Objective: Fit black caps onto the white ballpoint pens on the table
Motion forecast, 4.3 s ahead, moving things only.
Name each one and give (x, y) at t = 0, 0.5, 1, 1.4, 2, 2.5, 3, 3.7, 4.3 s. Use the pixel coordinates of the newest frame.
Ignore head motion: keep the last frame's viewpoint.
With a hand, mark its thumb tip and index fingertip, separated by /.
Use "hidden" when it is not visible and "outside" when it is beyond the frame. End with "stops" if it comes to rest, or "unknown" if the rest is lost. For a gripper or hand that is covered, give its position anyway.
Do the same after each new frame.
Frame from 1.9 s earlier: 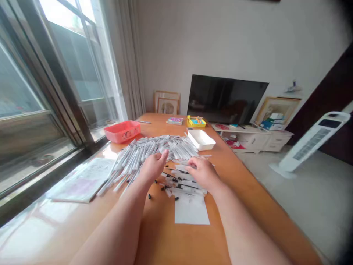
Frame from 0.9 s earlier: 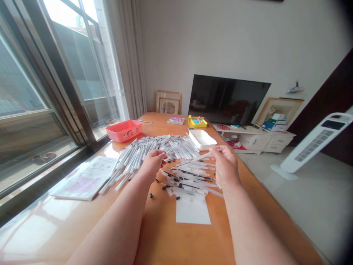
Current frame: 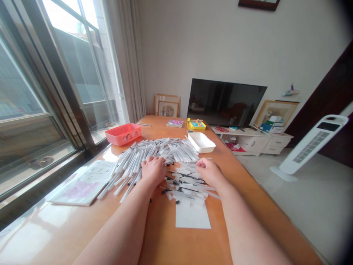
white ballpoint pen: hidden hidden (190, 156) (196, 161) (206, 155) (196, 157) (184, 167) (184, 167) (183, 165)
left hand: (165, 164)/(166, 165) (159, 165)/(164, 165) (181, 165)/(178, 162) (187, 166)/(185, 171) (176, 159)/(174, 171) (179, 158)/(179, 158) (181, 157)/(181, 155) (173, 156)/(171, 164) (172, 155)/(170, 165)
right hand: (199, 170)/(197, 169) (191, 175)/(187, 173) (193, 156)/(189, 159) (196, 154)/(195, 160) (206, 150)/(204, 156) (191, 160)/(191, 168) (180, 169)/(183, 177) (184, 167)/(185, 179) (184, 169)/(186, 172)

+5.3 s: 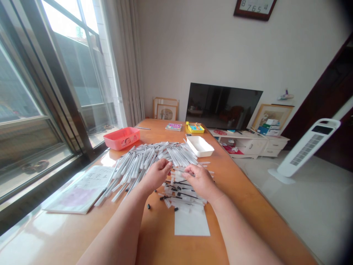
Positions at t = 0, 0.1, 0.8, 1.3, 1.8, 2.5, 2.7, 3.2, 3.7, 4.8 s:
white ballpoint pen: (183, 170) (183, 170) (183, 171) (184, 171) (184, 168) (210, 162) (192, 170) hidden hidden hidden
left hand: (172, 162)/(169, 171) (174, 164)/(169, 173) (169, 161)/(164, 174) (176, 169)/(175, 168) (175, 169)/(174, 168) (167, 171)/(168, 169) (158, 165)/(159, 163) (150, 166)/(152, 163) (160, 169)/(163, 170) (146, 166)/(146, 168)
right hand: (185, 175)/(185, 174) (185, 175)/(185, 175) (185, 176)/(185, 175) (189, 175)/(190, 174) (193, 166)/(195, 166) (219, 158)/(223, 159) (201, 169)/(203, 170) (190, 179)/(188, 177) (193, 183)/(188, 183) (193, 175)/(191, 176)

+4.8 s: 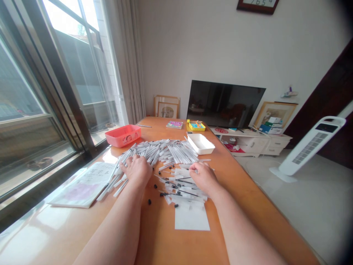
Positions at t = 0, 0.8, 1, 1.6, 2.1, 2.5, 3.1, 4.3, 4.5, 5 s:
white ballpoint pen: hidden hidden hidden (189, 159) (192, 162) (192, 163) (194, 161) (203, 158) (199, 160) (194, 160)
left hand: (147, 163)/(147, 164) (146, 164)/(143, 163) (147, 161)/(145, 164) (181, 165)/(177, 168) (187, 165)/(183, 176) (184, 163)/(180, 174) (187, 165)/(184, 175) (178, 159)/(176, 174) (178, 166)/(174, 175) (178, 169)/(178, 170)
right hand: (193, 171)/(191, 173) (192, 171)/(191, 172) (192, 171)/(191, 172) (195, 157)/(190, 159) (196, 155)/(195, 161) (195, 156)/(194, 161) (196, 156)/(195, 162) (203, 154)/(201, 158) (198, 155)/(197, 162) (190, 163)/(189, 170)

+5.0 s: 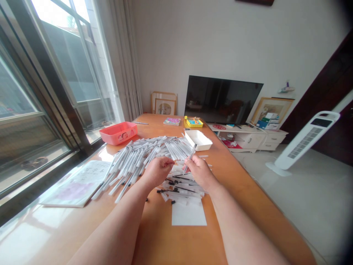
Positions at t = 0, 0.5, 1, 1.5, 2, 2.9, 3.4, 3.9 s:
white ballpoint pen: (191, 156) (179, 164) (178, 164) (178, 163) (178, 163) (178, 164) (177, 162) (178, 159)
left hand: (174, 165)/(175, 166) (173, 155)/(176, 154) (168, 151)/(169, 152) (166, 150)/(167, 149) (165, 149)/(166, 149) (164, 150)/(164, 150) (163, 149)/(162, 152) (165, 153)/(162, 165)
right hand: (186, 159)/(185, 166) (176, 169)/(178, 175) (176, 167)/(177, 176) (178, 165)/(177, 176) (177, 166)/(178, 175) (174, 169)/(178, 173) (182, 160)/(180, 170) (187, 157)/(190, 160)

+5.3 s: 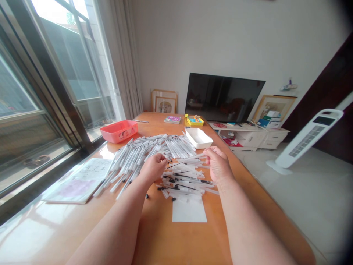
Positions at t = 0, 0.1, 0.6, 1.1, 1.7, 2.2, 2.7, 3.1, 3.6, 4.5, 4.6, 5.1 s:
white ballpoint pen: (193, 157) (195, 157) (187, 161) hidden hidden hidden hidden hidden hidden hidden hidden hidden
white ballpoint pen: hidden hidden hidden hidden hidden (173, 146) (191, 156) (191, 156) (191, 155) (198, 154) (198, 153) (180, 159)
left hand: (168, 161)/(166, 164) (167, 163)/(166, 164) (145, 155)/(146, 154) (150, 159)/(148, 158) (142, 157)/(140, 160) (167, 153)/(168, 156) (183, 163)/(181, 166) (184, 158)/(183, 170) (184, 158)/(181, 169) (179, 162)/(174, 168) (178, 164)/(175, 165) (176, 152)/(179, 150)
right hand: (205, 152)/(208, 154) (208, 151)/(211, 153) (198, 160)/(198, 161) unknown

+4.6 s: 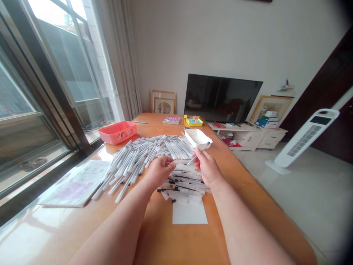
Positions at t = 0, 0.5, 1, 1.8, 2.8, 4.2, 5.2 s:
white ballpoint pen: (197, 154) (179, 160) (180, 160) (180, 163) (181, 164) (182, 157) (187, 161)
left hand: (178, 165)/(175, 166) (175, 153)/(178, 151) (170, 152)/(171, 155) (171, 155)/(165, 163) (172, 156)/(168, 165) (173, 157)/(171, 161) (172, 171)/(174, 170)
right hand: (197, 148)/(194, 157) (178, 164)/(180, 172) (181, 163)/(180, 173) (181, 166)/(181, 168) (182, 166)/(183, 167) (191, 156)/(193, 153) (196, 164)/(197, 164)

